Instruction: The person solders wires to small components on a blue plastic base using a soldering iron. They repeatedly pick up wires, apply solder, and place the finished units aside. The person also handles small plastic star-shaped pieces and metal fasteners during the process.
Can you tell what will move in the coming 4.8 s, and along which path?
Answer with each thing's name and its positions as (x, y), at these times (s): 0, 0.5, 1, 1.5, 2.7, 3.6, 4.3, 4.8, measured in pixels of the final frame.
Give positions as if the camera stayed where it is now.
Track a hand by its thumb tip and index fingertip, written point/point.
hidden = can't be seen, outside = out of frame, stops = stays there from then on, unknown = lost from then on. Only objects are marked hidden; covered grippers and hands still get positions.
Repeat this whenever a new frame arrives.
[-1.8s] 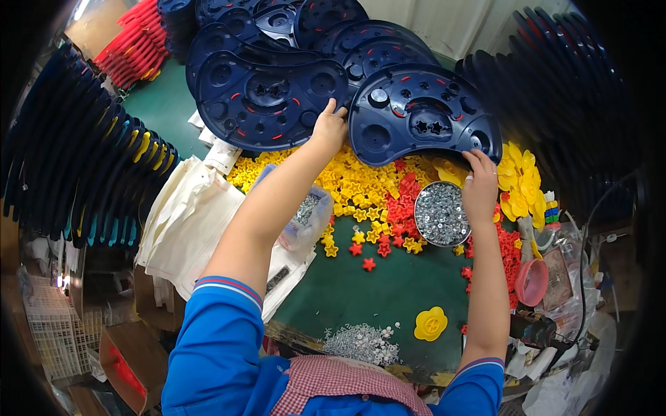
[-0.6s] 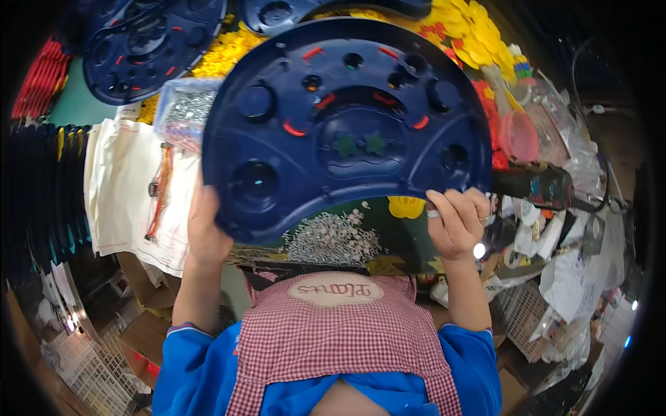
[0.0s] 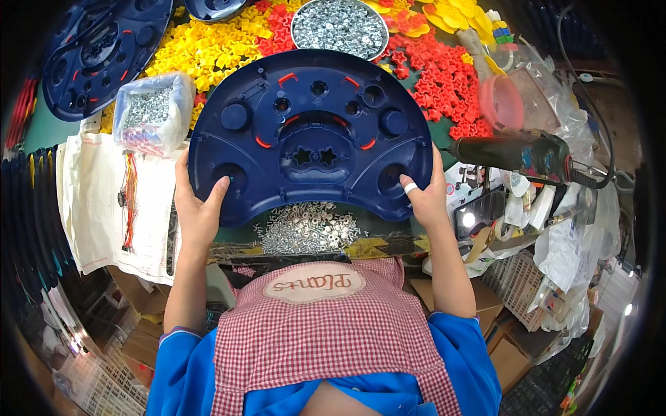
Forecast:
dark blue plastic base: (312, 135) (311, 147) (316, 150) stops
left hand: (227, 178)/(196, 146) (214, 174)/(202, 154) (226, 176)/(213, 157) (232, 74)/(236, 69) (304, 177)/(306, 169) (306, 244)/(310, 235) (302, 184)/(301, 177) (305, 164)/(303, 161)
right hand: (402, 177)/(420, 138) (409, 180)/(429, 149) (412, 184)/(432, 151) (414, 79)/(412, 70) (336, 174)/(341, 168) (336, 239)/(337, 234) (341, 236)/(340, 232) (336, 238)/(327, 228)

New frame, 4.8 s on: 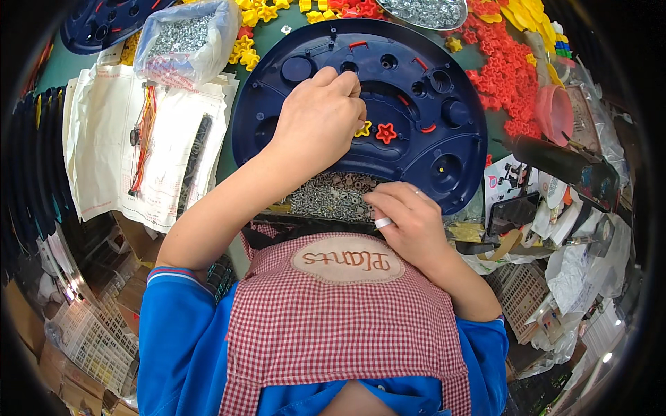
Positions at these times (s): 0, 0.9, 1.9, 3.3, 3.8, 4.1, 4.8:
wire harness with circuit board and buzzer: (144, 137) (144, 137) (144, 137) (144, 137) (136, 119) (146, 148) (9, 211)
left hand: (356, 121)/(355, 117) (361, 122)/(360, 120) (356, 124)/(361, 117) (101, 154)/(96, 145) (143, 136)/(140, 138) (129, 143)/(129, 137) (16, 190)/(11, 186)
right hand: (376, 208)/(370, 196) (405, 130)/(408, 123) (431, 136)/(440, 124) (556, 167)/(557, 125) (555, 165)/(555, 125) stops

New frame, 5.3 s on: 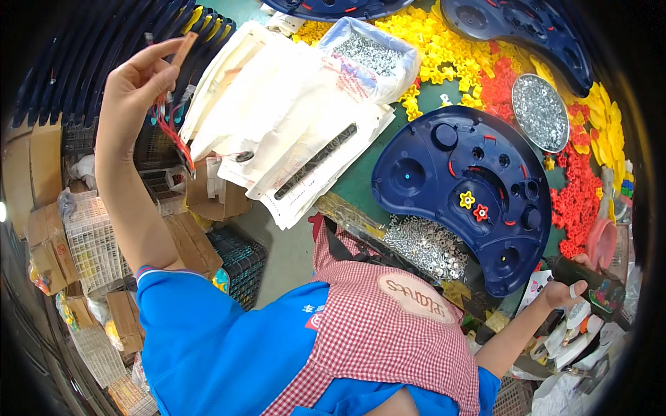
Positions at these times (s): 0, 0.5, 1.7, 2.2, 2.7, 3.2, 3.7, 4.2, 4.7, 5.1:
wire harness with circuit board and buzzer: (172, 88) hidden (421, 197) (420, 175) (442, 176) (440, 176) (458, 192) (445, 183) stops
dark green electric screwdriver: (586, 283) (600, 318) (534, 310) (548, 310) (564, 303) (561, 280) (511, 300) (510, 305) (538, 317) (549, 312)
right hand: (584, 284)/(596, 257) (598, 333)/(612, 280) (520, 346)/(560, 265) (539, 341)/(582, 258) (554, 315)/(591, 250) (534, 261)/(568, 215) (470, 311)/(517, 243) (478, 316)/(526, 255) (521, 361)/(570, 270) (534, 352)/(582, 260)

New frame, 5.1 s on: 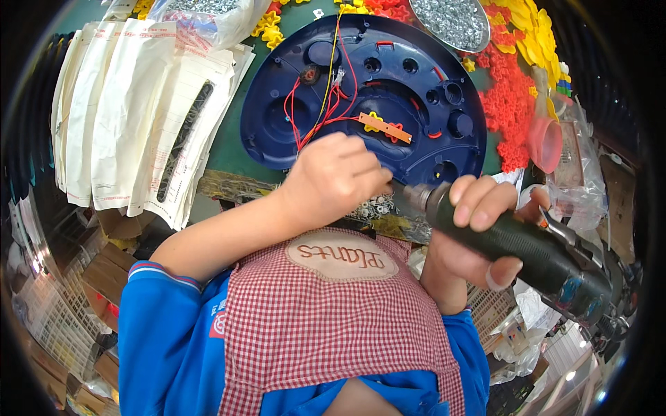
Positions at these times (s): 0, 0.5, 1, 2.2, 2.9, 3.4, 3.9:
wire harness with circuit board and buzzer: (338, 112) (348, 96) (358, 108) stops
dark green electric screwdriver: (518, 248) (514, 187) (533, 196) (520, 182) (522, 174) (506, 160) (479, 162)
left hand: (373, 183)/(378, 169) (356, 128)/(358, 126) (381, 148)/(397, 133) (353, 146)/(359, 133) (353, 149)/(356, 136) (362, 179)/(366, 132) (364, 179)/(362, 138)
right hand: (513, 302)/(551, 182) (477, 189)/(497, 97) (541, 262)/(557, 110) (541, 261)/(549, 99) (538, 253)/(546, 94) (489, 217)/(510, 76) (421, 194)/(438, 63)

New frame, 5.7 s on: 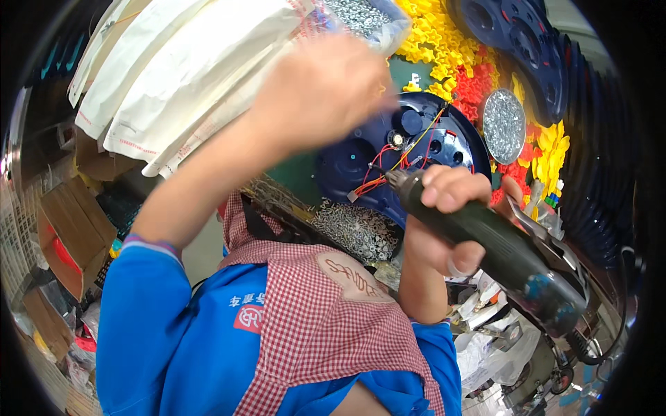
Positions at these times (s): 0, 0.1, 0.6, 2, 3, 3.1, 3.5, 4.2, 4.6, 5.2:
wire harness with circuit board and buzzer: (398, 161) (398, 161) (398, 161) (398, 161) (376, 166) (384, 168) (415, 194) (415, 207) (442, 208) (442, 208)
dark green electric screwdriver: (489, 241) (475, 231) (461, 216) (513, 278) (484, 309) (483, 310) (501, 302) (562, 244) (563, 233) (546, 277)
left hand: (387, 112)/(378, 93) (356, 41)/(345, 39) (370, 20)/(362, 19) (399, 198)/(404, 176) (362, 143)/(374, 132) (370, 139)/(383, 130) (464, 188)/(467, 182) (442, 193)/(455, 188) (482, 162)/(491, 158) (457, 197)/(467, 188)
right hand: (477, 279)/(517, 166) (442, 259)/(484, 151) (406, 224)/(449, 141) (511, 322)/(549, 237) (465, 310)/(497, 276) (465, 311)/(500, 274) (489, 308)/(513, 262) (560, 234)/(576, 207) (568, 219)/(580, 194) (535, 312)/(572, 250)

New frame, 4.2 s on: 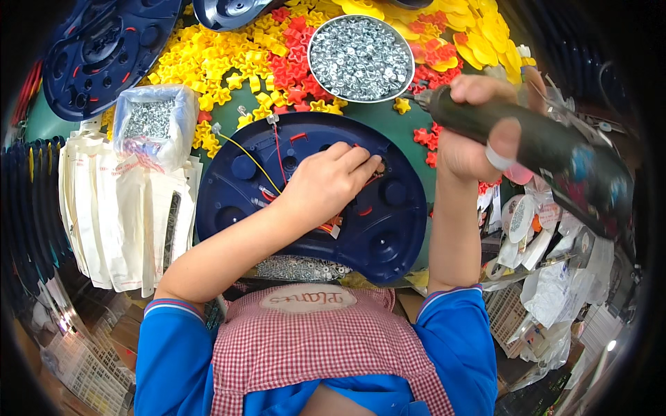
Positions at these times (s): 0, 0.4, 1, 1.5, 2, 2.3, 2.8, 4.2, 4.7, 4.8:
dark green electric screwdriver: (536, 144) (529, 123) (514, 232) (520, 240) (524, 231) (513, 238) (502, 215) (505, 262) (504, 256) (505, 243)
left hand: (361, 178)/(373, 162) (370, 117)/(376, 104) (366, 178)/(365, 163) (365, 198)/(369, 182) (356, 72)/(353, 65) (360, 58)/(361, 53) (374, 174)/(372, 166) (374, 195)/(383, 185) (378, 191)/(386, 173) (377, 191)/(386, 165)
right hand: (514, 133)/(526, 66) (513, 98)/(517, 42) (516, 297)/(547, 151) (526, 302)/(557, 171) (528, 266)/(544, 165) (482, 248)/(509, 147) (471, 226)/(492, 137) (494, 306)/(535, 189) (502, 295)/(529, 185) (509, 275)/(528, 174)

